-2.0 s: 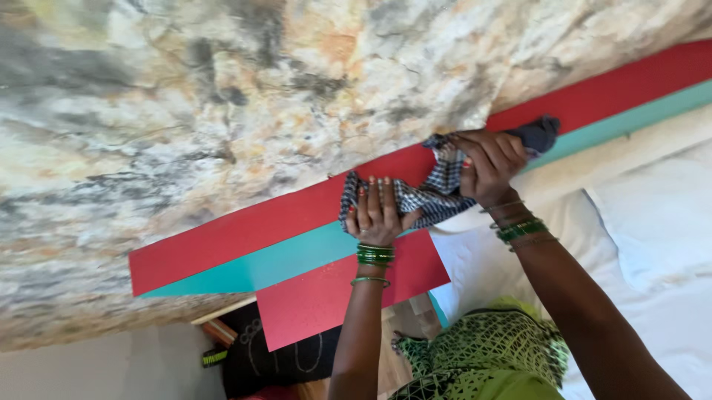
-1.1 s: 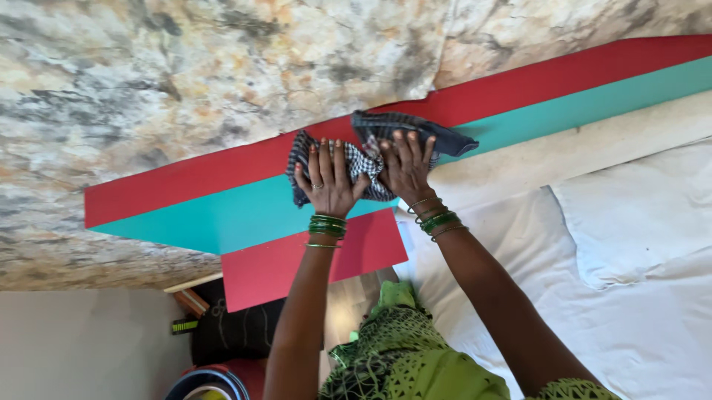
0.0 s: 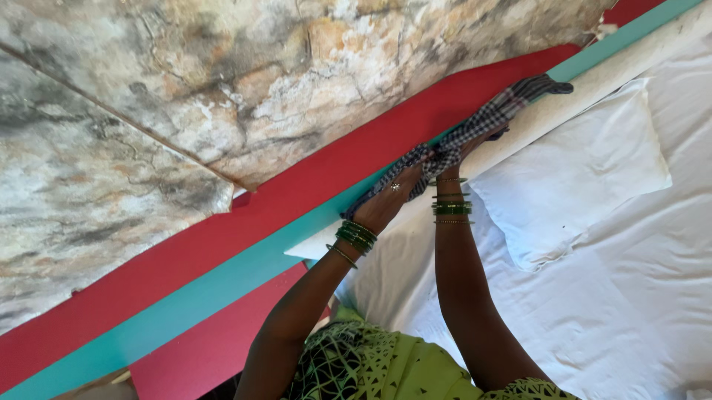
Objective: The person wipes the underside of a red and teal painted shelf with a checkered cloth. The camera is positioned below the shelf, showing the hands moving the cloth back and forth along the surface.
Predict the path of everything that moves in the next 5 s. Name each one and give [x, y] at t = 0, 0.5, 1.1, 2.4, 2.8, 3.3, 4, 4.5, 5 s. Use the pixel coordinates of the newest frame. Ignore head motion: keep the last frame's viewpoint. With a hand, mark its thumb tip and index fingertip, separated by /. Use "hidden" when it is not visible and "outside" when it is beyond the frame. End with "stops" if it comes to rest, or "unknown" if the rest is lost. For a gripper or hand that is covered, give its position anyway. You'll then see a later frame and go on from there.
checkered cloth: [456, 142] [389, 169] [365, 173] [322, 185] [358, 179] [328, 193] [142, 271] [32, 343] outside
left hand: [400, 186]/[417, 161] [355, 201]/[352, 184] [348, 217]/[341, 199] [313, 224]/[304, 222] [332, 212]/[333, 183] [295, 227]/[289, 203] [140, 303]/[95, 284] [44, 361]/outside outside
right hand: [455, 127]/[465, 117] [376, 162]/[380, 160] [359, 154]/[368, 142] [312, 177]/[322, 159] [355, 162]/[365, 148] [313, 175]/[299, 171] [112, 256]/[134, 220] [23, 350]/[29, 317] outside

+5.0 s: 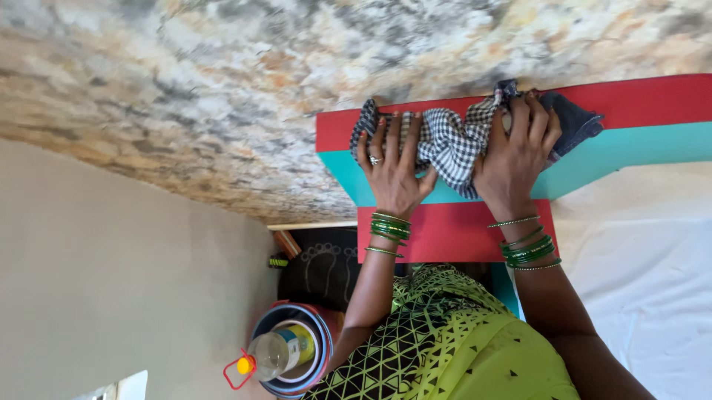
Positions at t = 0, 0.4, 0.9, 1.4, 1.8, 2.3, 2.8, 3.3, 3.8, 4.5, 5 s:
checkered cloth: [462, 140] [372, 152] [322, 162] [293, 168] [413, 139] [603, 117] [703, 114] outside [544, 129] [388, 154] [327, 172]
left hand: [435, 159]/[417, 114] [384, 166]/[345, 125] [339, 168]/[318, 144] [338, 169]/[305, 156] [427, 157]/[406, 132] [592, 144]/[577, 97] [689, 146]/[682, 97] [675, 157]/[672, 116] [536, 159]/[526, 111] [357, 153]/[341, 117] [333, 171]/[307, 145]
right hand: [482, 141]/[501, 119] [397, 158]/[379, 128] [335, 160]/[322, 130] [289, 164]/[264, 141] [422, 143]/[408, 111] [621, 116]/[618, 83] outside outside [557, 127]/[564, 92] [403, 150]/[400, 113] [324, 162]/[313, 135]

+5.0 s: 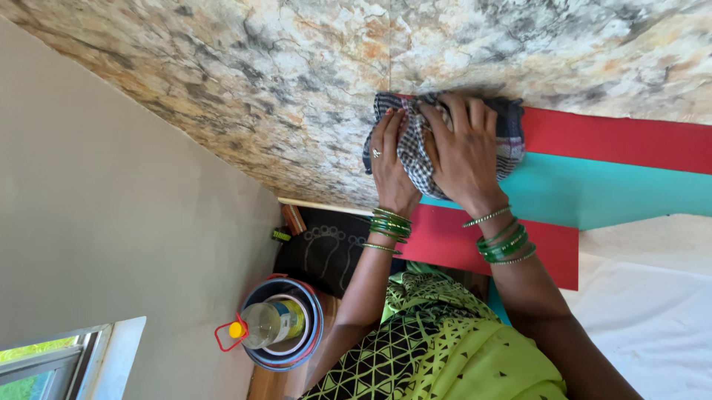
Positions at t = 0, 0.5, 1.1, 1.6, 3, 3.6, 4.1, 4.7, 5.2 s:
checkered cloth: [423, 144] [456, 143] [608, 174] [711, 213] [437, 152] [421, 203] [491, 231] [640, 240] [549, 240]
left hand: [425, 145]/[408, 113] [440, 144]/[439, 96] [560, 173]/[612, 152] [671, 225]/[710, 201] [410, 157]/[402, 123] [411, 221]/[406, 217] [479, 233]/[475, 224] [568, 236]/[607, 233] [512, 247]/[532, 235]
right hand: [427, 133]/[425, 104] [468, 140]/[468, 108] [638, 161]/[655, 150] outside [435, 165]/[461, 152] [430, 223]/[433, 205] [501, 237]/[509, 234] [662, 230]/[710, 236] [606, 239]/[614, 242]

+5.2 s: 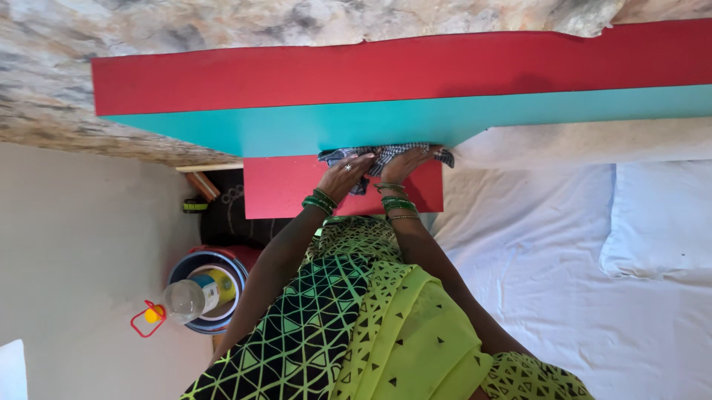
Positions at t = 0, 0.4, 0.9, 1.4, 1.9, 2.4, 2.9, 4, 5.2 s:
checkered cloth: [385, 158] [331, 119] [396, 112] [397, 129] [441, 96] [473, 68] [566, 61] [320, 62] [464, 43]
left hand: [358, 173]/[373, 156] [298, 141]/[302, 131] [333, 133]/[352, 117] [361, 135]/[387, 126] [390, 127]/[398, 99] [424, 108]/[428, 92] [486, 92]/[529, 69] [313, 101]/[305, 100] [420, 84]/[423, 64]
right hand: [425, 144]/[445, 143] [325, 120]/[373, 111] [407, 91]/[445, 101] [434, 111]/[460, 115] [468, 88]/[513, 95] [487, 42]/[548, 41] [613, 48]/[641, 58] [309, 46]/[355, 25] [429, 26]/[516, 26]

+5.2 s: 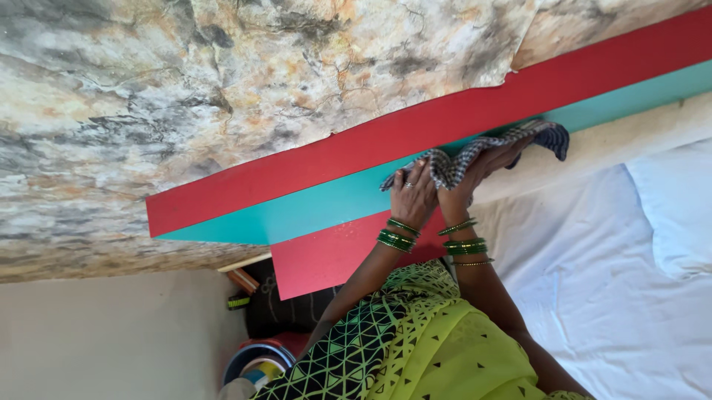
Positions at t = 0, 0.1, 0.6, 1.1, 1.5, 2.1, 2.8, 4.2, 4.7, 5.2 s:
checkered cloth: [467, 156] [454, 160] [354, 199] [298, 225] [356, 209] [488, 168] [529, 179] [379, 224] [287, 251] [213, 266]
left hand: [436, 190]/[433, 174] [422, 193]/[418, 176] [344, 220]/[333, 197] [305, 235]/[295, 217] [350, 221]/[323, 205] [466, 194]/[457, 172] [518, 199]/[499, 177] [366, 237]/[355, 220] [273, 269]/[252, 257] [195, 275]/[173, 267]
right hand: [434, 153]/[511, 143] [413, 157]/[497, 149] [342, 200]/[387, 187] [295, 235]/[307, 209] [365, 202]/[395, 176] [501, 162]/[533, 138] [522, 172]/[559, 153] [388, 216]/[404, 200] [310, 251]/[328, 217] [225, 269]/[226, 244]

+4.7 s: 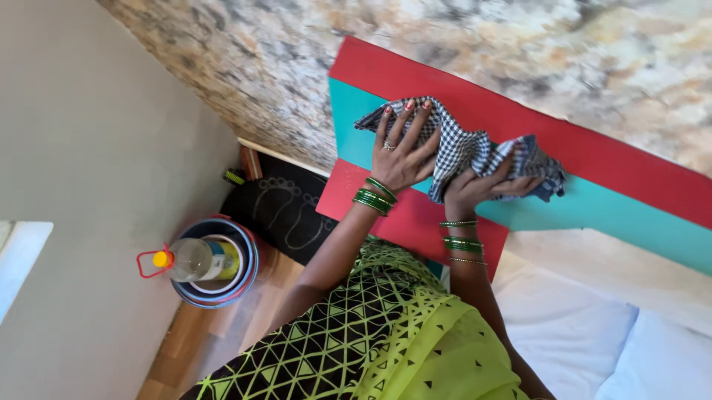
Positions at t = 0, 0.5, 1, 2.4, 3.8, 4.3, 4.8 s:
checkered cloth: [464, 151] [386, 113] [312, 67] [456, 157] [519, 185] [521, 183] [482, 182]
left hand: [441, 155]/[442, 129] [362, 108]/[360, 84] [291, 60]/[283, 35] [448, 165]/[446, 141] [515, 200]/[509, 169] [520, 195]/[515, 165] [478, 188]/[478, 166]
right hand: [478, 167]/[520, 153] [387, 125]/[413, 104] [311, 81]/[328, 57] [460, 170]/[474, 154] [505, 189]/[536, 171] [506, 184]/[547, 169] [478, 187]/[493, 177]

